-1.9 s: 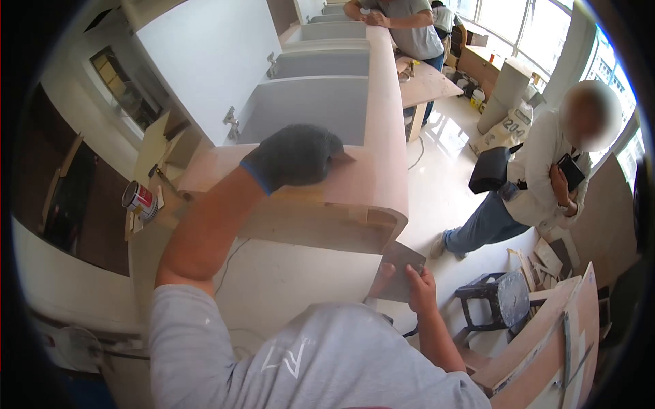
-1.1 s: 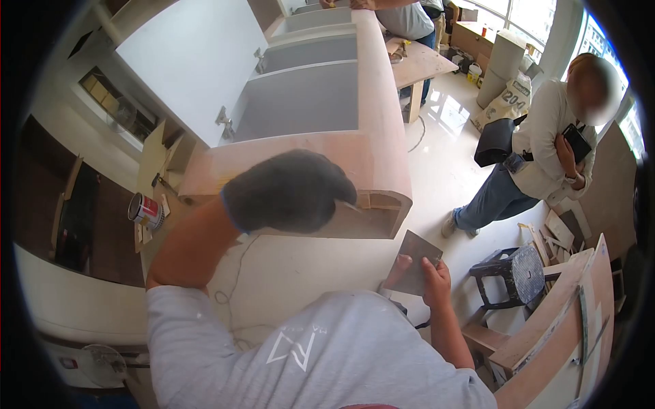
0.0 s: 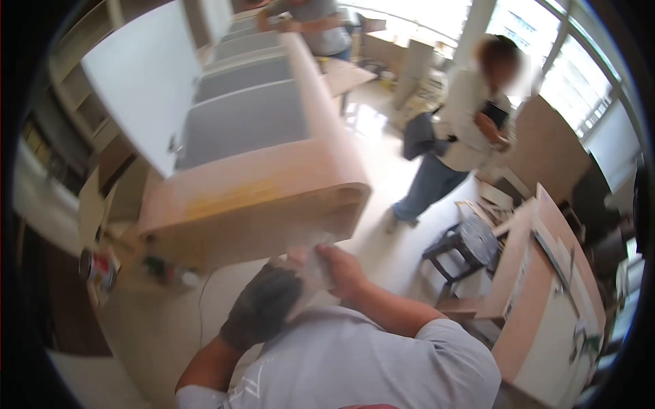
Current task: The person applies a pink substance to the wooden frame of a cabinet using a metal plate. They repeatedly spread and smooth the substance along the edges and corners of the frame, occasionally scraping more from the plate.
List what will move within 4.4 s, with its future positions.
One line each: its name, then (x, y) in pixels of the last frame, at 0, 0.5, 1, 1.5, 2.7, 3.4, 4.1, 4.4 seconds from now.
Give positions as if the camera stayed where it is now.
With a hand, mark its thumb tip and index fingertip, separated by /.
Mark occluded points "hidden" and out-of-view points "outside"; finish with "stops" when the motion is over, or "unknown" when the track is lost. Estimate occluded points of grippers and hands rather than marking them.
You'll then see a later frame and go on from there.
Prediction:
metal scraper plate: (304, 287) (276, 136) (295, 165) (283, 270) (247, 294) (245, 269) (281, 256) (296, 275)
metal plate with pink putty: (312, 266) (366, 261) (373, 250) (308, 258) (264, 280) (283, 255) (297, 239) (298, 237)
left hand: (289, 304)/(301, 286) (243, 141)/(268, 129) (273, 171)/(283, 162) (268, 289)/(277, 261) (238, 274)/(241, 269) (245, 271)/(237, 267) (290, 269)/(291, 244) (286, 281)/(291, 269)
right hand: (321, 245)/(307, 246) (380, 251)/(370, 251) (385, 240)/(371, 240) (314, 238)/(300, 240) (270, 265)/(264, 273) (289, 238)/(283, 244) (299, 226)/(294, 225) (299, 223)/(298, 219)

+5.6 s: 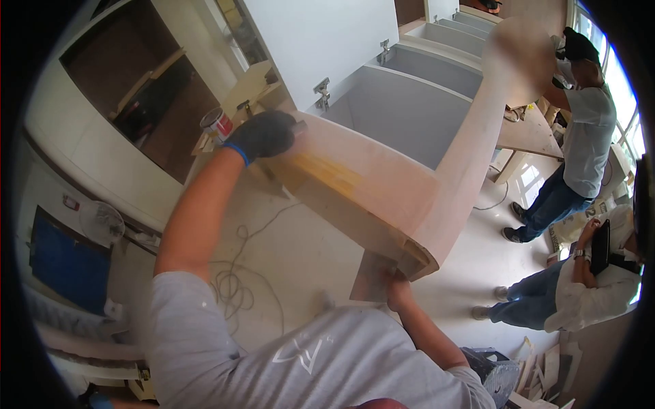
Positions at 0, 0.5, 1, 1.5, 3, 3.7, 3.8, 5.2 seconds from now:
metal scraper plate: (297, 129) (367, 183) (256, 137) (274, 120) (349, 199) (371, 177) (381, 185) hidden
metal plate with pink putty: (372, 277) (365, 272) (370, 274) (373, 279) (374, 275) (374, 276) (373, 276) (451, 308)
left hand: (298, 132)/(288, 132) (350, 188)/(367, 172) (235, 146)/(243, 132) (266, 121)/(274, 112) (328, 202)/(355, 188) (357, 189)/(368, 178) (363, 195)/(376, 183) (314, 271)/(337, 261)
right hand: (381, 272)/(386, 266) (376, 261)/(372, 261) (378, 265)/(376, 263) (379, 279)/(382, 269) (380, 271)/(382, 266) (379, 274)/(375, 269) (377, 272)/(373, 269) (466, 307)/(458, 296)

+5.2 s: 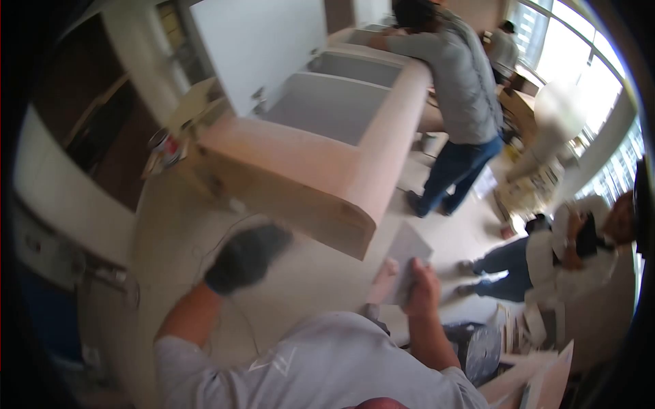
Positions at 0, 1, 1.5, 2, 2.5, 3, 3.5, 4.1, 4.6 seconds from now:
metal scraper plate: hidden (310, 166) (261, 141) (248, 158) (234, 178) (193, 187) (223, 184) (231, 230) (193, 167)
metal plate with pink putty: (400, 266) (418, 243) (418, 241) (410, 241) (411, 248) (389, 270) (329, 269) (289, 232) (288, 243)
left hand: (266, 248)/(284, 235) (303, 172)/(303, 164) (249, 148)/(257, 136) (287, 169)/(291, 160) (254, 182)/(257, 165) (189, 201)/(189, 194) (218, 196)/(220, 188) (225, 244)/(234, 230) (187, 171)/(197, 161)
right hand: (414, 261)/(404, 255) (429, 234)/(420, 230) (425, 232)/(418, 230) (423, 236)/(415, 235) (422, 238)/(412, 239) (400, 262)/(393, 259) (341, 263)/(337, 257) (299, 232)/(300, 224) (293, 243)/(296, 240)

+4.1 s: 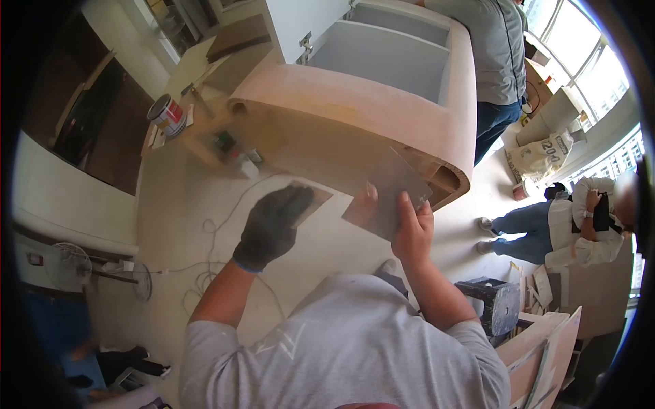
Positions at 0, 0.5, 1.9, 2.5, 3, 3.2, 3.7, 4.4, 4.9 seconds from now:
metal scraper plate: (309, 199) (251, 120) (253, 83) (356, 182) (289, 111) (265, 88) (268, 94) (305, 176) (290, 177)
metal plate with pink putty: (387, 196) (368, 207) (369, 202) (358, 186) (353, 185) (358, 192) (364, 191) (335, 168) (329, 165)
left hand: (300, 218)/(315, 199) (240, 126)/(256, 112) (247, 90)/(248, 84) (344, 201)/(359, 173) (227, 96)/(236, 84) (253, 96)/(261, 87) (265, 115)/(274, 95) (299, 190)/(307, 165) (287, 195)/(301, 178)
right hand: (403, 196)/(399, 186) (375, 207)/(375, 203) (372, 198)/(367, 189) (367, 175)/(355, 174) (365, 175)/(355, 173) (370, 183)/(361, 180) (376, 182)/(368, 181) (347, 162)/(340, 160) (336, 154)/(337, 151)

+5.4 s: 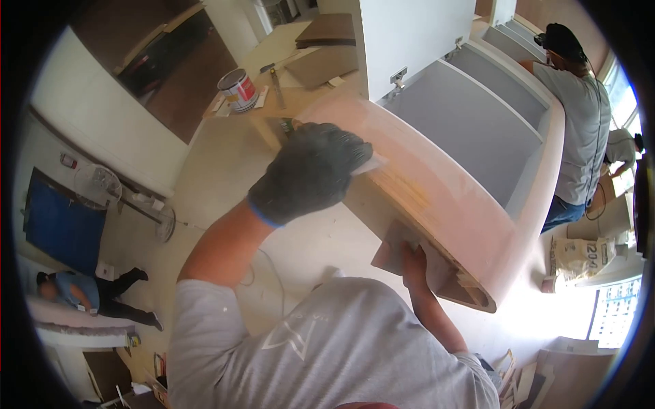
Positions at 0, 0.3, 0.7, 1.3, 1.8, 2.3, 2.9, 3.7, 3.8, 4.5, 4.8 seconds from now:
metal scraper plate: (368, 164) (378, 179) (385, 159) (451, 220) (363, 137) (351, 110) (335, 78) (491, 277) (504, 304) (465, 256) (444, 233)
metal plate with pink putty: (398, 248) (404, 254) (402, 264) (403, 267) (406, 270) (408, 275) (417, 267) hidden hidden (415, 274) (415, 271)
left hand: (341, 170)/(365, 151) (356, 184)/(384, 164) (372, 174)/(377, 158) (431, 229)/(460, 210) (355, 159)/(366, 142) (445, 263)/(449, 251) (307, 89)/(317, 80) (464, 289)/(474, 270) (470, 302)/(482, 282) (439, 258)/(457, 234) (416, 255)/(430, 228)
right hand: (404, 243)/(410, 236) (411, 249)/(418, 240) (412, 257)/(419, 246) (411, 263)/(416, 255) (416, 265)/(420, 258) (416, 265)/(420, 257) (421, 263)/(426, 260) (413, 267)/(418, 262) (413, 266)/(420, 259) (414, 267)/(424, 258) (418, 266)/(428, 261)

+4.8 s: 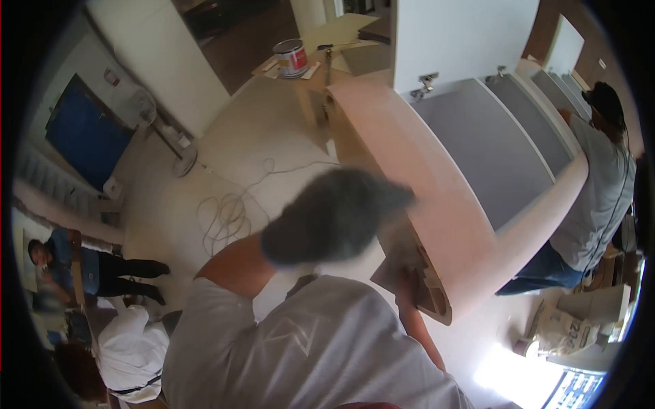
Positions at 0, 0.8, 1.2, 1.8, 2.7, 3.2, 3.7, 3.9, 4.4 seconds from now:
metal scraper plate: (409, 201) (296, 215) (250, 209) (257, 164) (287, 106) (304, 94) (291, 98) (287, 89) (284, 85)
metal plate with pink putty: (395, 271) (338, 212) (292, 200) (291, 157) (302, 110) (316, 100) (298, 103) (300, 105) (284, 118)
left hand: (377, 213)/(398, 192) (293, 234)/(298, 219) (242, 217)/(251, 202) (259, 180)/(268, 161) (300, 96)/(307, 100) (302, 92)/(310, 90) (284, 97)/(292, 96) (276, 91)/(285, 91) (281, 85)/(288, 80)
right hand: (399, 266)/(411, 267) (328, 218)/(329, 205) (300, 188)/(291, 185) (295, 157)/(296, 157) (312, 104)/(310, 108) (322, 97)/(324, 99) (301, 103)/(308, 108) (299, 106)/(307, 108) (283, 121)/(290, 126)

